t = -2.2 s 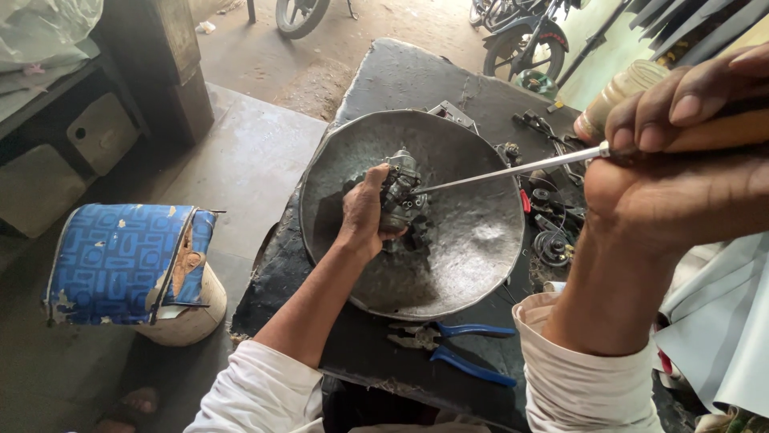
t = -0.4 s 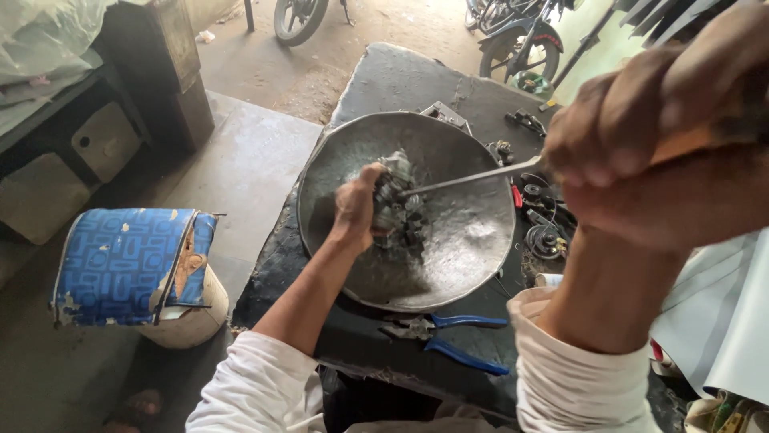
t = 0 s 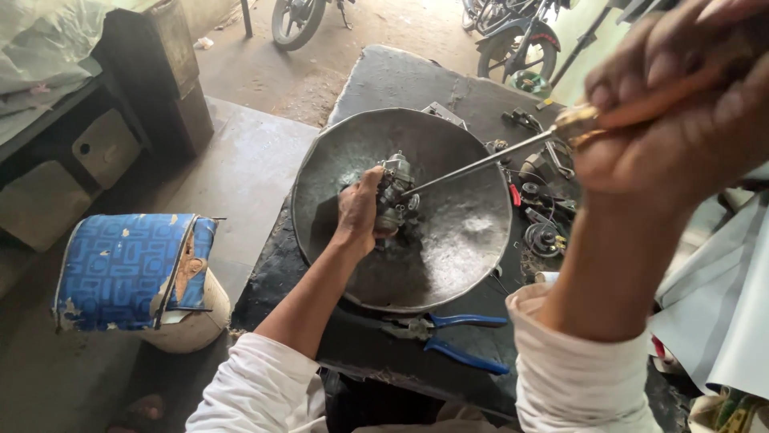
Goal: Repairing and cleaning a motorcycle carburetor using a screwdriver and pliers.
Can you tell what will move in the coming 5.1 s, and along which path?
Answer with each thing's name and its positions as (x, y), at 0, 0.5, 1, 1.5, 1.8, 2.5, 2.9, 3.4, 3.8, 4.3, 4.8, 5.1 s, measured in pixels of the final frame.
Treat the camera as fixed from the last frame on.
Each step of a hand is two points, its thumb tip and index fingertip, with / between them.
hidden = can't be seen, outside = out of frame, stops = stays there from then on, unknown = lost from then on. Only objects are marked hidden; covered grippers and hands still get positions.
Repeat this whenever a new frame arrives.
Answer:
metal carburetor: (392, 195) (388, 191) (379, 181) (375, 180) (374, 178) (372, 175) (380, 177) (373, 171) stops
long orange-handled screwdriver: (547, 135) (565, 168) (576, 187) (556, 235) (555, 246) (562, 220) (585, 170) (565, 144) (553, 149) (561, 147) stops
left hand: (377, 165)/(387, 179) (369, 164)/(380, 175) (366, 159)/(365, 170) (368, 159)/(361, 169) (366, 157)/(356, 165) (360, 154)/(356, 164) (369, 152)/(364, 163) (359, 150)/(356, 160) stops

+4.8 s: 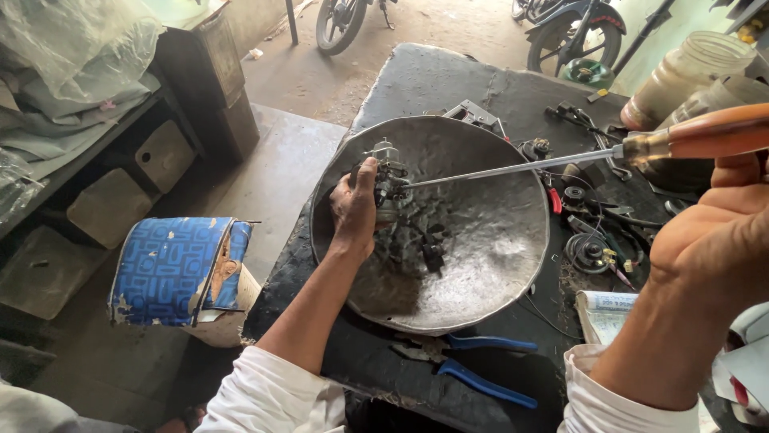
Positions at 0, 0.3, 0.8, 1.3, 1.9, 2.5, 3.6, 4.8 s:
right hand: outside/(735, 142) outside/(736, 160) outside/(763, 130) outside/(755, 135) outside/(762, 160) outside/(754, 154) outside/(758, 146) outside/(756, 144)

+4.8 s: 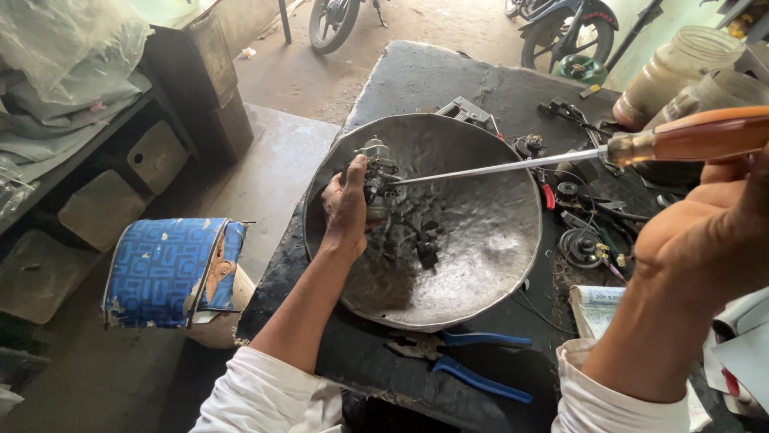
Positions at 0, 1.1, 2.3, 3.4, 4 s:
long orange-handled screwdriver: (586, 154) (588, 157) (594, 139) (587, 139) (577, 143)
left hand: (359, 158)/(364, 169) (360, 158)/(368, 169) (365, 160)/(374, 170) (363, 159)/(377, 175) (372, 160)/(391, 168)
right hand: (765, 153)/(746, 138) (541, 136)/(538, 158) (564, 130)/(559, 123) (560, 133)/(549, 132) (549, 129)/(541, 136)

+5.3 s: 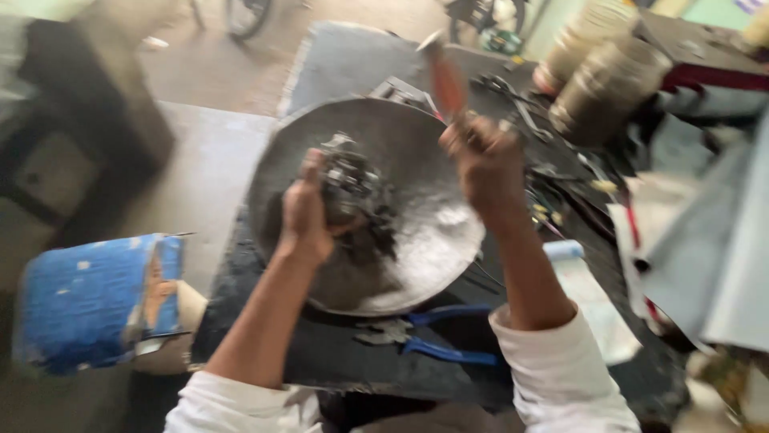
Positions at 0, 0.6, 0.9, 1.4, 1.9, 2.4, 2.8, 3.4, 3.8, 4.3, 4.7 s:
metal carburetor: (344, 180) (350, 179) (340, 177) (334, 176) (334, 180) (342, 184) (352, 192) (347, 179) (347, 176) (363, 182) (349, 171)
long orange-handled screwdriver: (469, 135) (504, 277) (477, 288) stops
silver open-ended wrench: hidden hidden hidden (504, 208) (393, 182) (381, 185) (372, 193) (359, 188) (358, 189) (375, 186) (442, 198)
left hand: (316, 152)/(341, 163) (340, 165)/(342, 162) (320, 159)/(333, 157) (310, 157)/(324, 157) (321, 158)/(333, 159) (326, 163)/(335, 166) (338, 167)/(348, 173) (370, 191)/(331, 163) (371, 193)/(333, 161) (378, 213)/(352, 159) (371, 191)/(334, 154)
right hand: (447, 126)/(443, 151) (470, 196)/(468, 204) (480, 208)/(479, 208) (496, 194)/(500, 196) (416, 177)/(414, 173) (393, 186)/(391, 181) (401, 159)/(383, 171) (403, 157)/(377, 182) (401, 144)/(392, 189) (405, 125)/(390, 159) (454, 85)/(431, 119)

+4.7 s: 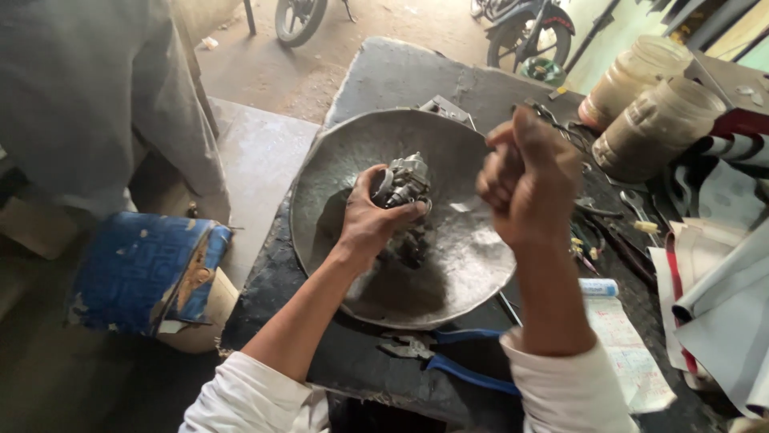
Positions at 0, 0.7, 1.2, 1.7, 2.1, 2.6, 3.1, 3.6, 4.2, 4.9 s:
metal carburetor: (404, 185) (381, 178) (383, 178) (381, 176) (392, 173) (381, 185) stops
silver open-ended wrench: (495, 222) (563, 244) (529, 240) (521, 280) stops
left hand: (424, 207)/(390, 167) (360, 166)/(378, 165) (356, 164)/(381, 162) (360, 169)/(371, 156) (382, 179)/(377, 162) (357, 166)/(370, 167) stops
right hand: (533, 115)/(502, 145) (615, 181)/(596, 190) (526, 192)/(506, 205) (430, 209)/(430, 214) (403, 189)/(413, 197) (403, 199)/(409, 191) stops

